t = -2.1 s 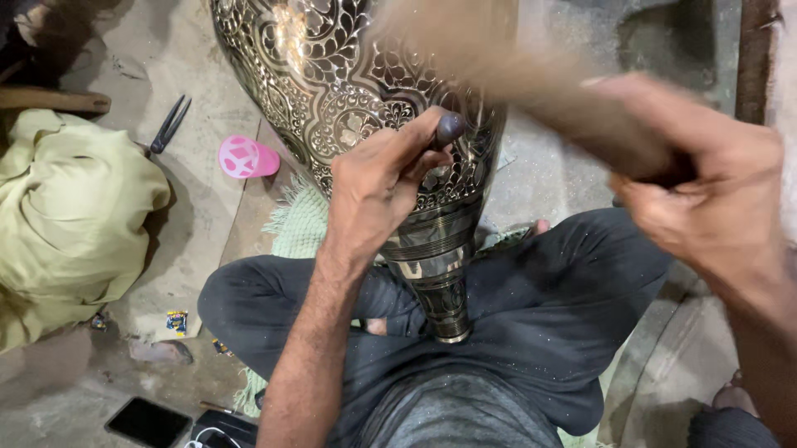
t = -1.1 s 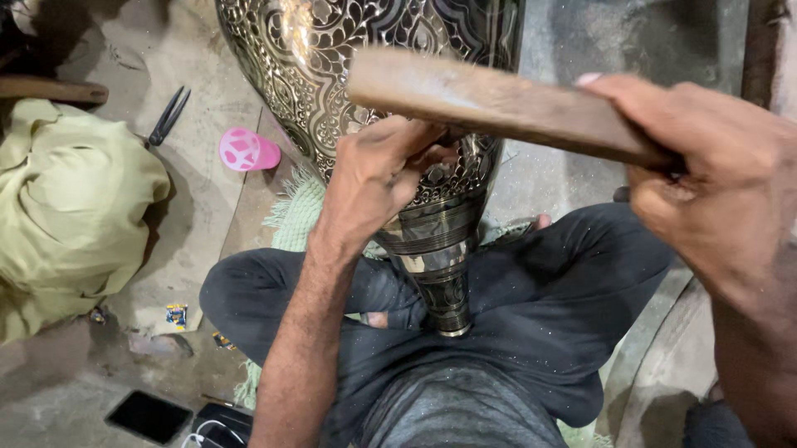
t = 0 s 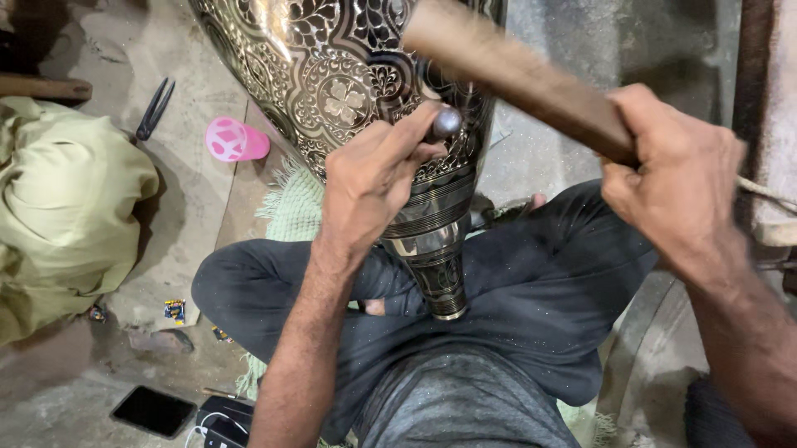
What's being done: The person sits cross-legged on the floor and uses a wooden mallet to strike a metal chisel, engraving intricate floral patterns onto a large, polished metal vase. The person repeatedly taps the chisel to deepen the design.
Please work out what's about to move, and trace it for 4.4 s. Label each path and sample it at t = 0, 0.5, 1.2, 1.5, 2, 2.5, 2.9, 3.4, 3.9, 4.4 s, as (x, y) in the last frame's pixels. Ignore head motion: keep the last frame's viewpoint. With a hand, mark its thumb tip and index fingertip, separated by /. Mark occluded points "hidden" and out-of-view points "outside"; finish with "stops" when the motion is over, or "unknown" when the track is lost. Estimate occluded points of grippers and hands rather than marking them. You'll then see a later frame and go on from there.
wooden mallet stick: (529, 82) (502, 102) (498, 122) (609, 86) (488, 122) (531, 81) (627, 65) (575, 137) (526, 182) (645, 233)
metal chisel: (442, 124) (437, 129) (445, 134) (449, 136) (444, 134) (439, 133) (442, 121) (435, 77) (461, 151) (461, 160)
left hand: (414, 156)/(433, 98) (410, 153)/(430, 109) (405, 158)/(442, 122) (406, 173)/(438, 118) (409, 171)/(446, 130) (424, 154)/(434, 103) (421, 152)/(430, 107) (421, 126)/(443, 66) (431, 152)/(452, 138) (429, 156)/(449, 148)
right hand: (618, 145)/(611, 102) (623, 139)/(604, 106) (613, 137)/(597, 132) (593, 133)/(609, 111) (613, 130)/(591, 111) (626, 145)/(627, 117) (629, 116)/(646, 86) (531, 241)/(545, 205) (504, 252)/(516, 239) (510, 248)/(530, 252)

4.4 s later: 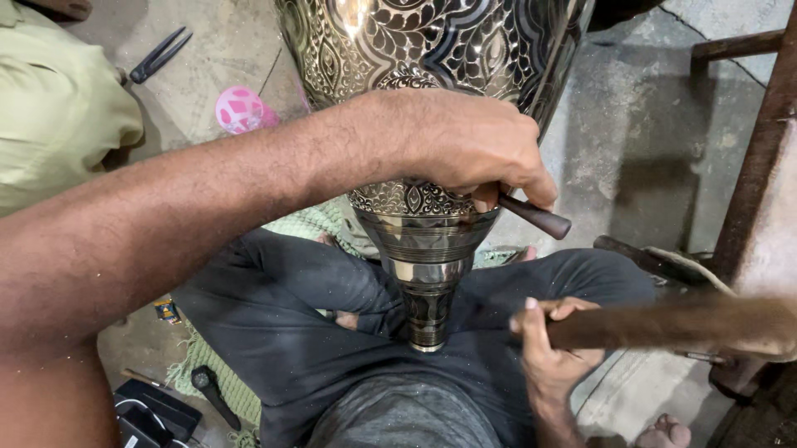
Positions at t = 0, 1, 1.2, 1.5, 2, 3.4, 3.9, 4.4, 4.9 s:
wooden mallet stick: (666, 325) (619, 244) (585, 240) (675, 311) (622, 254) (533, 236) (564, 242) (538, 227) (575, 229)
metal chisel: (526, 212) (524, 208) (522, 211) (522, 215) (519, 214) (539, 205) (533, 194) (537, 200) (540, 201)
left hand: (493, 197)/(517, 195) (487, 199)/(542, 194) (487, 204)/(537, 199) (493, 206)/(537, 201) (495, 207)/(526, 205) (512, 212)/(547, 193) (508, 206)/(528, 189) (514, 208)/(550, 188) (507, 204)/(549, 187)
right hand: (529, 301)/(548, 310) (528, 291)/(547, 292) (530, 287)/(547, 296) (531, 288)/(546, 300) (532, 287)/(549, 300) (512, 289)/(531, 279) (524, 291)/(543, 285) (517, 285)/(541, 268) (534, 285)/(553, 292)

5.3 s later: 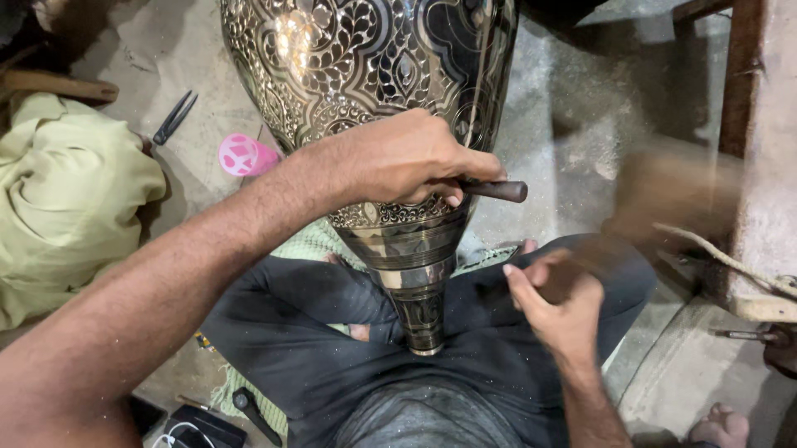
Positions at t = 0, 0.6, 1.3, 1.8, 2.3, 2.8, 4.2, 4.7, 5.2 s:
wooden mallet stick: (629, 224) (547, 211) (631, 269) (519, 233) (513, 226) (602, 195) (542, 211) (542, 229) (583, 203)
metal chisel: (486, 189) (486, 192) (483, 195) (507, 147) (498, 168) (494, 171) (487, 179) (500, 185) (478, 97)
left hand: (466, 203)/(493, 173) (457, 199)/(491, 177) (458, 206)/(498, 180) (485, 167)/(523, 132) (468, 181)/(504, 156) (464, 186)/(513, 154) (472, 195)/(509, 173) (468, 183)/(509, 174) (470, 137)/(492, 83)
right hand: (514, 267)/(534, 266) (506, 263)/(526, 275) (509, 270)/(528, 284) (485, 289)/(496, 273) (496, 277)/(510, 261) (516, 260)/(533, 265) (487, 271)/(503, 279) (483, 274)/(501, 282) (524, 276)/(556, 235)

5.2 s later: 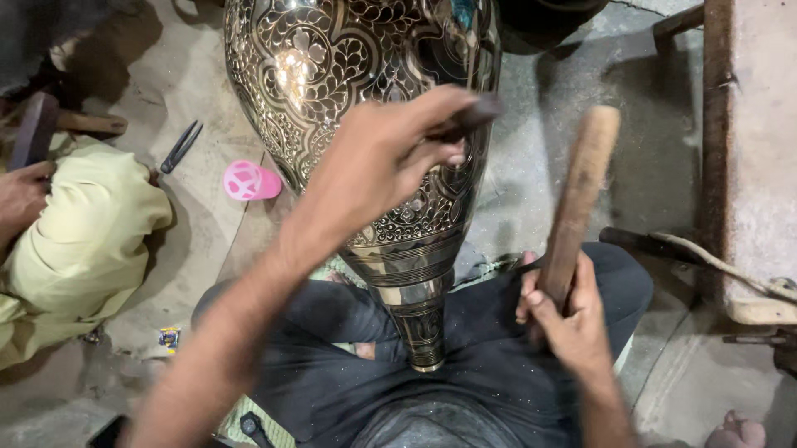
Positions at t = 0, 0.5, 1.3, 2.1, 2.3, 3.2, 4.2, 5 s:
wooden mallet stick: (578, 212) (540, 155) (510, 127) (456, 170) (456, 166) (445, 165) (483, 120) (440, 156)
metal chisel: (463, 118) (439, 132) (401, 164) (394, 208) (393, 206) (392, 204) (416, 159) hidden
left hand: (459, 155)/(475, 105) (424, 161)/(430, 115) (416, 170)/(400, 139) (404, 186)/(401, 184) (399, 182)/(399, 182) (400, 187)/(399, 180) (419, 171)/(412, 143) (409, 179)/(407, 174)
right hand: (525, 287)/(554, 245) (580, 235)/(597, 178) (585, 189)/(601, 151) (588, 170)/(575, 145) (592, 168)/(572, 140) (579, 164)/(573, 140) (578, 151)/(589, 129) (569, 143)/(569, 139)

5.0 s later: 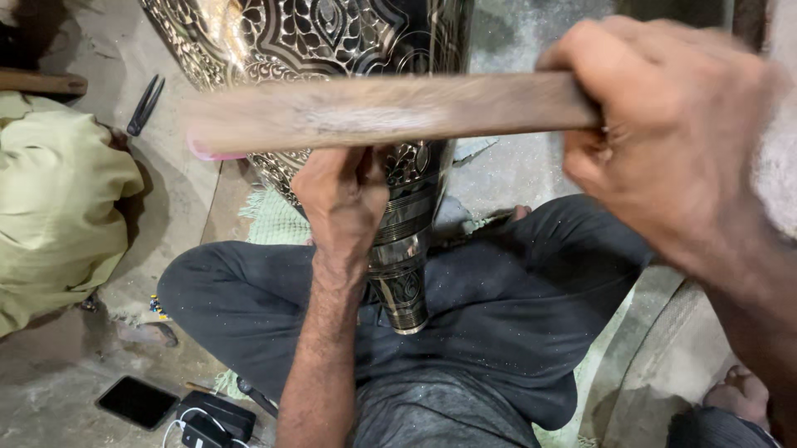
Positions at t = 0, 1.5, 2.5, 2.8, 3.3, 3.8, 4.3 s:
wooden mallet stick: (398, 111) (584, 73) (423, 98) (437, 67) (437, 78) (467, 83) (445, 73)
metal chisel: hidden (393, 107) (378, 146) (406, 111) (405, 121) (406, 122) (399, 117)
left hand: (376, 140)/(372, 135) (382, 131)/(378, 89) (389, 128)/(404, 112) (392, 139)/(392, 101) (395, 132)/(398, 109) (400, 143)/(391, 101) (389, 137)/(386, 103)
right hand: (554, 84)/(552, 78) (569, 124)/(578, 77) (589, 126)/(588, 96) (587, 121)/(583, 95) (579, 133)/(582, 94) (569, 128)/(576, 95) (581, 120)/(577, 96)

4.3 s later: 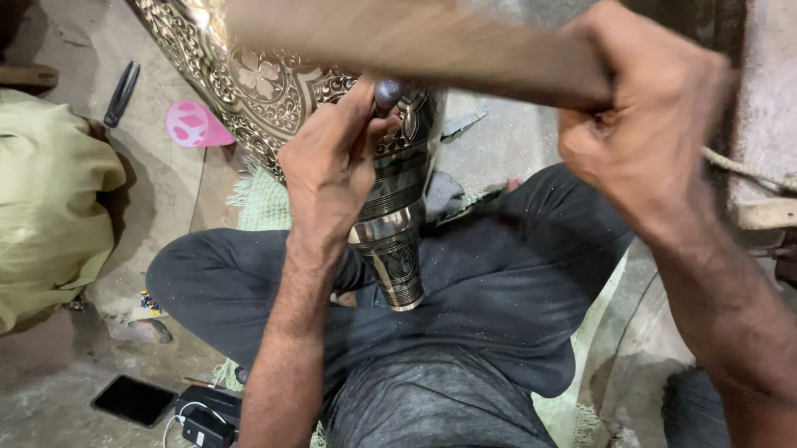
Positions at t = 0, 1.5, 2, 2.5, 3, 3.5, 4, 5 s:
wooden mallet stick: (430, 45) (593, 45) (586, 81) (521, 182) (637, 115) (530, 133) (575, 106) (595, 93)
metal chisel: (385, 96) (411, 84) (435, 84) (462, 84) (466, 84) (471, 91) (465, 96) (462, 107)
left hand: (376, 119)/(370, 81) (389, 117)/(396, 72) (334, 24)/outside (453, 101)/(478, 62) (443, 107)/(467, 63) (432, 105)/(469, 69) (446, 125)/(467, 78) (435, 127)/(471, 81)
right hand: (573, 88)/(568, 62) (557, 91)/(566, 55) (542, 180)/(571, 149) (511, 262)/(526, 228) (562, 229)/(586, 186) (533, 227)/(548, 190) (552, 202)/(568, 181) (538, 201)/(559, 185)

